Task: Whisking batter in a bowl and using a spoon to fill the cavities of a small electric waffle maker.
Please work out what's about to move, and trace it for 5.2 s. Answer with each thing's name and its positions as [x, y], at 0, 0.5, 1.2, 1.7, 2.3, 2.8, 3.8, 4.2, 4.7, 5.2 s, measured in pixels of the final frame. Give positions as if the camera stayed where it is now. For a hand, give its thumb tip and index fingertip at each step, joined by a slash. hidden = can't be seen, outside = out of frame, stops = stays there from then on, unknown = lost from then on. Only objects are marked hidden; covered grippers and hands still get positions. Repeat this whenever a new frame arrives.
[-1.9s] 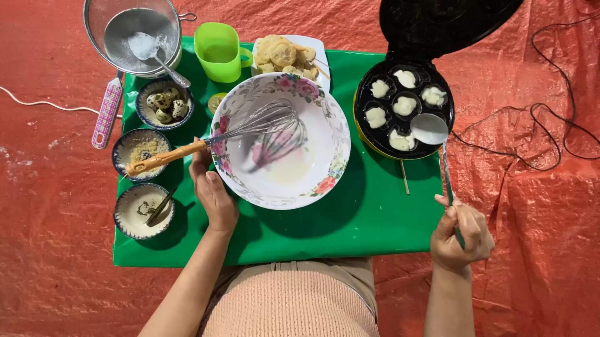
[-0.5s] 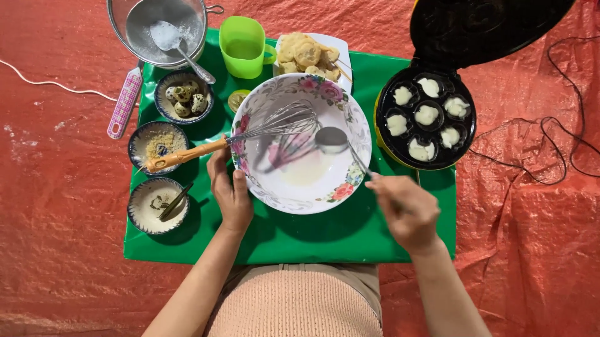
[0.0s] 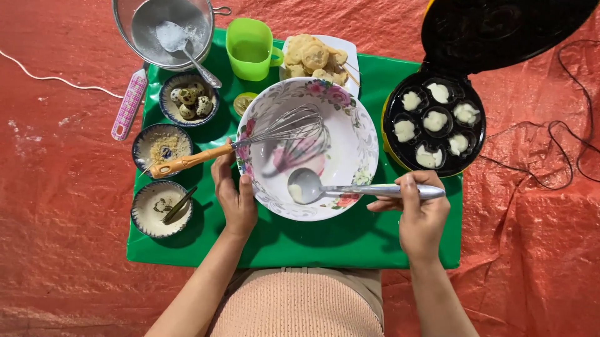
metal ladle: [352, 189] [398, 197] [383, 154] [370, 139] [471, 175] [517, 188] [499, 191] [498, 191] [502, 193] [505, 192]
left hand: [248, 177]/[233, 144] [249, 175]/[235, 144] [243, 175]/[228, 142] [208, 166]/[221, 139] [231, 168]/[220, 146] [242, 175]/[229, 153] [248, 176]/[232, 154] stops
right hand: [412, 178]/[402, 186] [474, 191]/[461, 196] [451, 155]/[437, 156] [425, 128]/[426, 128] [563, 186]/[567, 185] [590, 231]/[585, 227] [551, 239]/[545, 235] [548, 241]/[541, 237] [551, 244]/[542, 240] [554, 242]/[543, 238]

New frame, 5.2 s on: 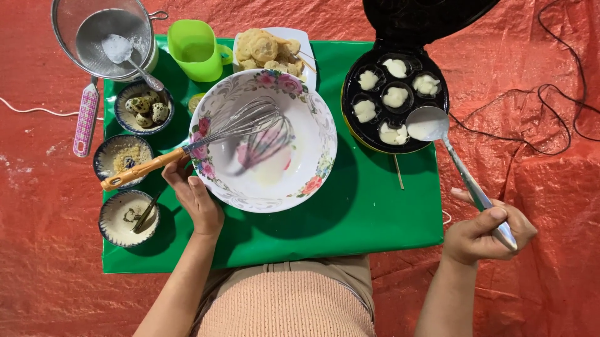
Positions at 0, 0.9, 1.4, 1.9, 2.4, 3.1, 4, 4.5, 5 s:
metal ladle: [457, 165] [465, 162] [478, 144] [423, 127] [424, 130] [420, 136] [403, 141] [397, 141] [406, 137]
right hand: [505, 210]/[498, 208] [540, 197]/[537, 191] [572, 195]/[568, 191] [476, 162]/[480, 160] [469, 168]/[471, 166] [448, 176]/[454, 172] [431, 182]/[431, 178] [417, 186]/[419, 180] [447, 177]/[447, 176]

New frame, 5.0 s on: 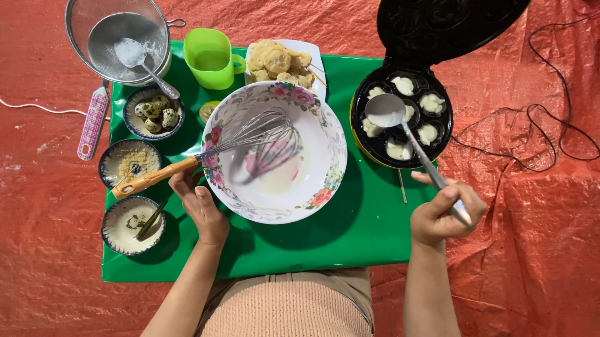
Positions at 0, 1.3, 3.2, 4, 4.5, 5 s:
metal ladle: [416, 150] [315, 192] [314, 200] stops
yellow waffle maker lid: [447, 26] [447, 26] [447, 26] [438, 74] [433, 97] [407, 119]
left hand: [197, 188]/[184, 163] [202, 191]/[191, 165] [204, 190]/[191, 166] [205, 191]/[192, 168] [205, 190]/[190, 168] [187, 196]/[181, 172]
right hand: [459, 190]/[457, 189] [344, 203]/[341, 202] [551, 101]/[556, 101] unknown

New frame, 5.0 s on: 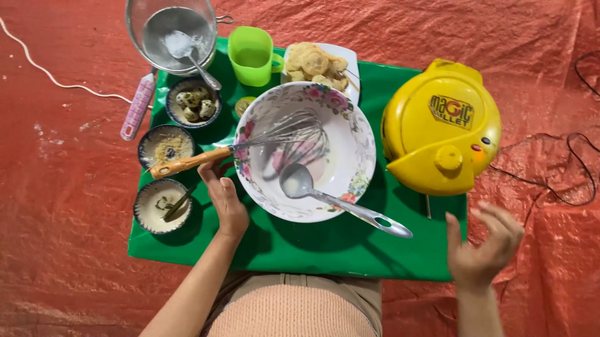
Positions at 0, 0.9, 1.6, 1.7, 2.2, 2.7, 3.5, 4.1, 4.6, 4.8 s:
metal ladle: [336, 201] [339, 203] [340, 180] [365, 175] [354, 154] [344, 151] [359, 173] [362, 160] stops
wire whisk with orange handle: [239, 147] [244, 153] [231, 155] [228, 153] [229, 149] [234, 162] [216, 176] [232, 174] [244, 171] [244, 171]
left hand: [224, 179]/[218, 156] [179, 156]/[208, 162] [132, 190]/[191, 177] [130, 186]/[184, 173] [134, 182]/[183, 162] [137, 199]/[185, 175] [116, 234]/[158, 197] [157, 201]/[171, 183] [137, 210]/[147, 186] [131, 212]/[146, 183]
right hand: [449, 212]/[477, 215] [365, 236]/[367, 206] [370, 193]/[368, 184] [397, 174]/[397, 173] [379, 155]/[382, 151] [364, 159]/[373, 155] [385, 177]/[396, 173] [410, 171]/[429, 161] [407, 174]/[430, 157] [405, 176]/[433, 159]

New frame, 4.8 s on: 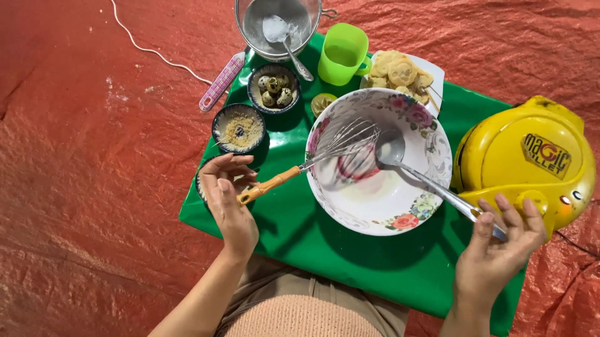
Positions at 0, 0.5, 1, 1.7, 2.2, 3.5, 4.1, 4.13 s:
metal ladle: [433, 185] [447, 195] stops
mesh strainer with pink handle: [277, 21] [277, 21] [277, 21] [286, 14] outside [388, 183] [381, 183] [381, 183]
metal spoon with patterned handle: [288, 49] [288, 49] [288, 49] [296, 53] [310, 21] [432, 206] [436, 209] [436, 208]
left hand: [219, 180]/[231, 156] [193, 66]/[185, 59] [226, 62]/[227, 67] [236, 60]/[238, 69] [221, 41]/[227, 50] [334, 239]/[326, 236] [327, 251]/[322, 230] [327, 251]/[322, 230]
right hand: [488, 213]/[526, 203] [453, 155]/[472, 139] [303, 65]/[315, 44] [310, 78]/[322, 86] [355, 45]/[340, 65] [481, 258]/[466, 258] [487, 266]/[472, 268] [487, 266]/[472, 268]

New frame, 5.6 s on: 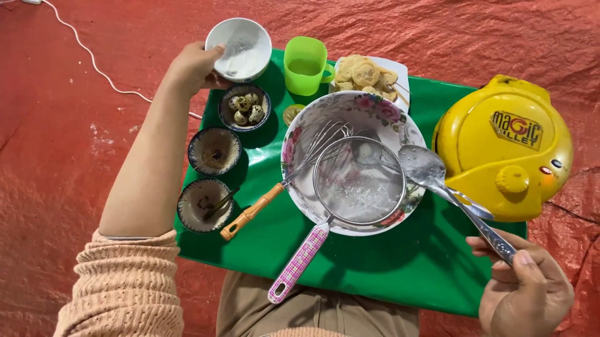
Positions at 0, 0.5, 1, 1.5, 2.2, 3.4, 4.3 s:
metal spoon with patterned handle: [455, 199] [463, 202] [428, 236] [475, 208] [507, 96] [428, 196] [464, 209]
small white flour bowl: [238, 50] [211, 26] [372, 211] [362, 182] [347, 159] [348, 173] [300, 153]
left hand: [221, 47]/[220, 54] [184, 13]/[202, 22] [341, 200]/[355, 182] [318, 173]/[335, 177] [287, 147]/[311, 118] [329, 169]/[324, 134] [246, 146]/[259, 125]
right hand: [517, 265]/[504, 273] [537, 275]/[522, 282] [526, 274]/[526, 294] [524, 207]/[497, 199] [548, 117]/[525, 94] [452, 196]/[428, 189] [486, 205]/[450, 208]

